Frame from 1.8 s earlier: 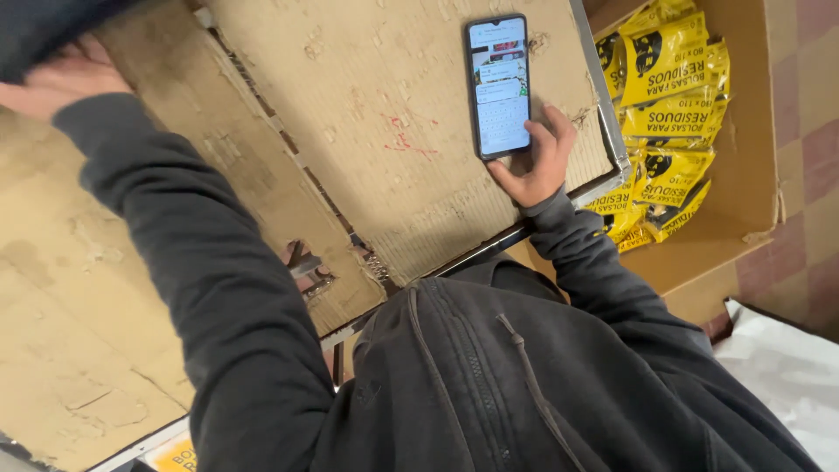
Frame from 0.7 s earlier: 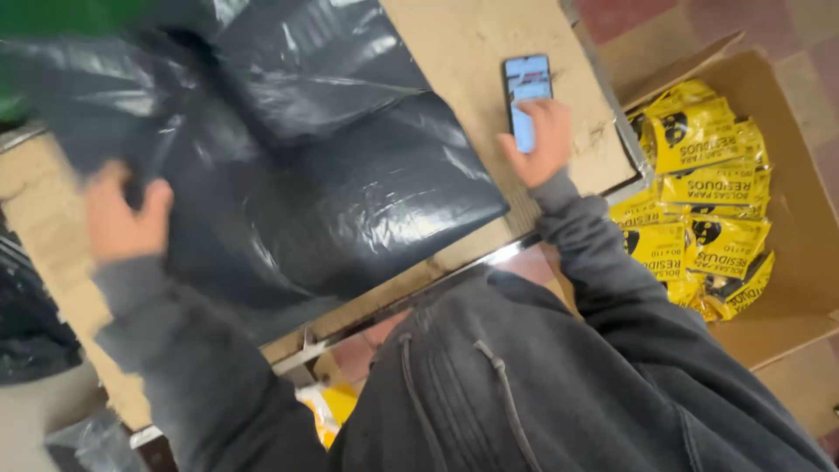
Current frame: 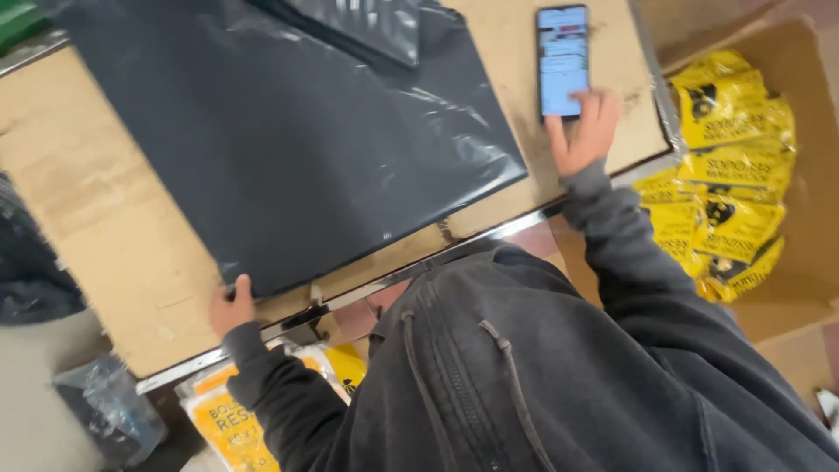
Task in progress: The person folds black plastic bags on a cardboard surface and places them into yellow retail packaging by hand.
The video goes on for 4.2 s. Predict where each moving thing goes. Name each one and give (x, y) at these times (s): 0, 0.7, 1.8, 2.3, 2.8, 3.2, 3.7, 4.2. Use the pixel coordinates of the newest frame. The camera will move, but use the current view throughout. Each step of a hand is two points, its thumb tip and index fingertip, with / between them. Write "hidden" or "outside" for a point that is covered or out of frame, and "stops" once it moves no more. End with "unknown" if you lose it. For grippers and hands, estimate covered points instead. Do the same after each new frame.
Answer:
black plastic bags: (295, 138) (309, 91) (300, 83) (313, 145) (302, 119) (332, 119) (377, 129) (429, 93)
left hand: (245, 275)/(230, 289) (258, 50)/outside (229, 65)/(186, 22) (89, 183)/(83, 165) (101, 147)/(89, 135) (305, 184)/(286, 156) (315, 235)/(308, 222) (351, 135)/(351, 136)
right hand: (543, 118)/(566, 94) (383, 45)/outside outside (446, 24)/outside outside (397, 149)/(378, 114) (403, 164)/(388, 120) (461, 141)/(449, 157)

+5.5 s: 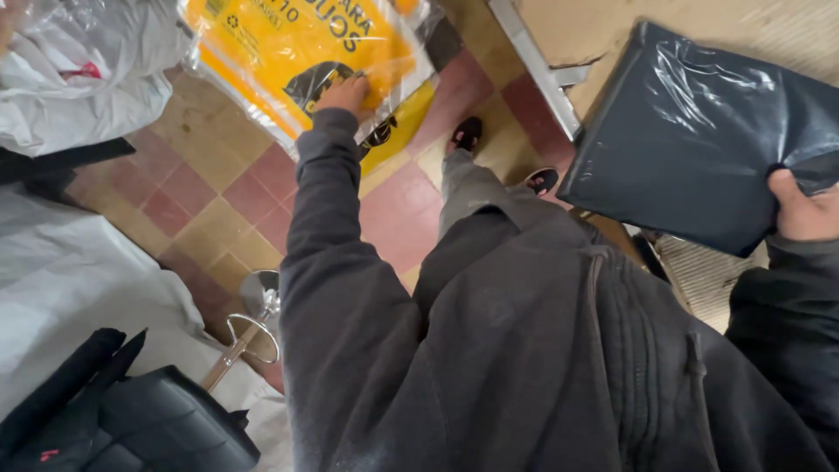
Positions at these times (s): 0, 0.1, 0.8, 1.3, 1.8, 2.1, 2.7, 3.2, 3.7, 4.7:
black plastic bags: (708, 138) (700, 138) (656, 124) (838, 194) (750, 130) (769, 133) (784, 127) (775, 127) (837, 87) (698, 50)
yellow printed retail pouch: (328, 52) (330, 49) outside outside outside outside outside outside outside outside
left hand: (368, 111)/(363, 88) (375, 97)/(369, 89) outside (722, 2)/outside outside outside outside outside outside outside
right hand: (780, 171)/(789, 154) (782, 174)/(792, 155) (734, 153)/(733, 136) outside (804, 182)/(808, 169) (813, 187)/(810, 181) (828, 185)/(830, 175) (823, 180)/(819, 176) outside outside

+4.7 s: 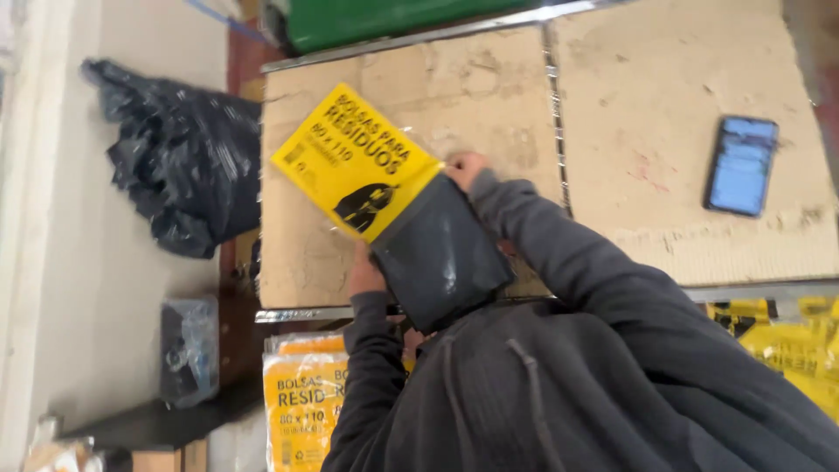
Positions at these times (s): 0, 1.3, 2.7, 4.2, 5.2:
yellow printed retail pouch: (357, 161) outside outside stops
black plastic bags: hidden (595, 116) (537, 92) (526, 63) (537, 178)
left hand: (370, 261)/(361, 240) (527, 211)/(528, 199) (489, 204)/(509, 228) (403, 177)/(392, 186) (541, 118)/(537, 98)
right hand: (442, 170)/(445, 168) outside (590, 156)/(594, 141) (654, 134)/(674, 128) (654, 48)/(664, 43)

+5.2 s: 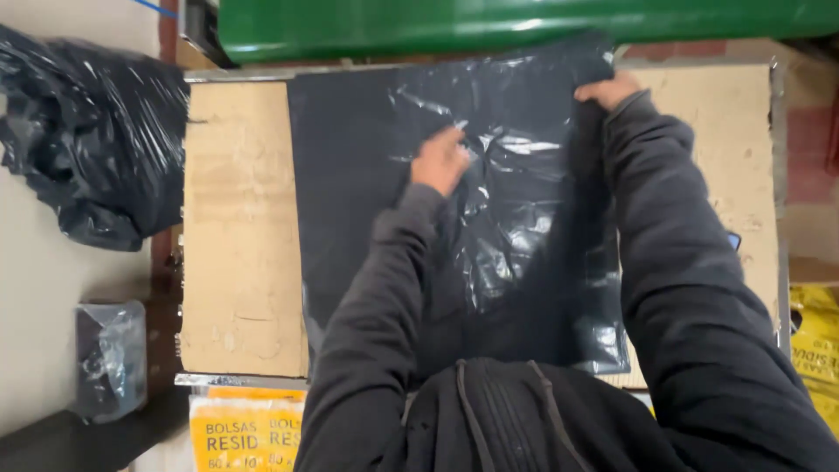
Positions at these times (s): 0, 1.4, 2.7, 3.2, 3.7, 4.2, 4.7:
black plastic bags: (456, 216) (472, 241) (504, 304) (525, 283) (482, 277) (472, 269) (492, 271)
yellow printed retail pouch: hidden hidden (314, 448) (314, 448) (314, 448) (294, 434) (334, 408)
left hand: (462, 158)/(460, 135) (300, 195)/(293, 192) (465, 309)/(460, 303) (446, 261)/(428, 256) (439, 411)/(430, 401) outside outside

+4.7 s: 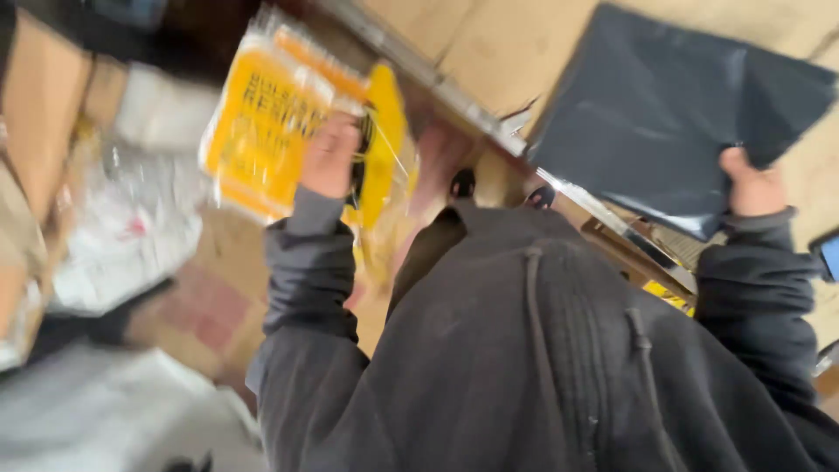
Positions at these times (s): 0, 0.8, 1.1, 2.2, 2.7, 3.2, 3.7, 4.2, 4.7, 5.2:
black plastic bags: (675, 115) (706, 200) (686, 181) (686, 108) (694, 71) (585, 125) hidden hidden hidden hidden
yellow printed retail pouch: (380, 164) (487, 14) outside outside outside outside (577, 98) (691, 368) outside outside
left hand: (356, 136)/(359, 128) (607, 37)/outside (601, 12)/outside outside (550, 16)/outside (513, 47)/(518, 17) (489, 201)/(518, 191) (736, 335)/(765, 337) (653, 138)/(654, 134) (684, 162)/(689, 163)
right hand: (735, 151)/(739, 144) (750, 245)/(752, 235) (736, 217)/(735, 207) (753, 135)/(752, 126) (748, 103)/(746, 96) (686, 32)/(690, 28) (636, 233)/(640, 233) outside (837, 448)/outside outside

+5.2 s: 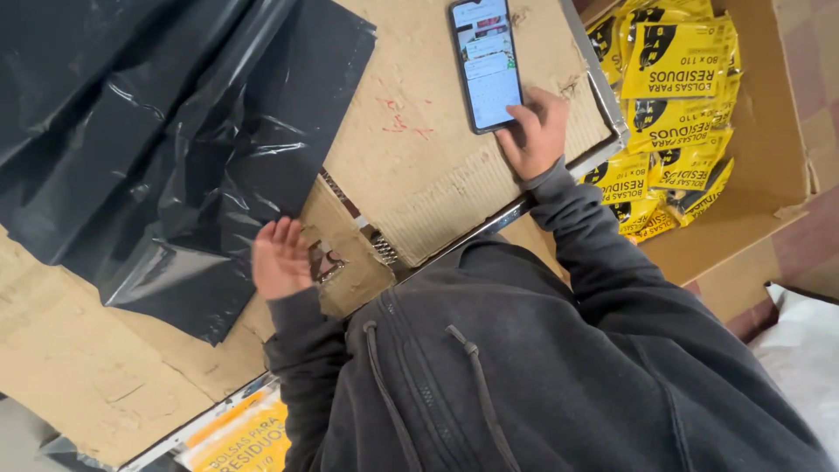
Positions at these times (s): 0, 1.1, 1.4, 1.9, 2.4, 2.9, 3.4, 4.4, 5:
black plastic bags: (164, 151) (177, 157) (212, 317) (115, 267) (168, 119) (188, 117) (208, 175) (152, 146) (198, 134)
left hand: (264, 239)/(272, 223) (238, 261)/(230, 226) (282, 470)/(293, 411) outside (164, 292)/(156, 306) (188, 291)/(176, 300) (198, 325)/(194, 329) outside (123, 109)/(103, 86)
right hand: (492, 127)/(508, 105) (427, 172)/(432, 135) (393, 192)/(397, 175) (357, 126)/(335, 91) (513, 103)/(526, 76) (509, 104)/(516, 74) (427, 153)/(437, 117) (263, 158)/(202, 113) outside

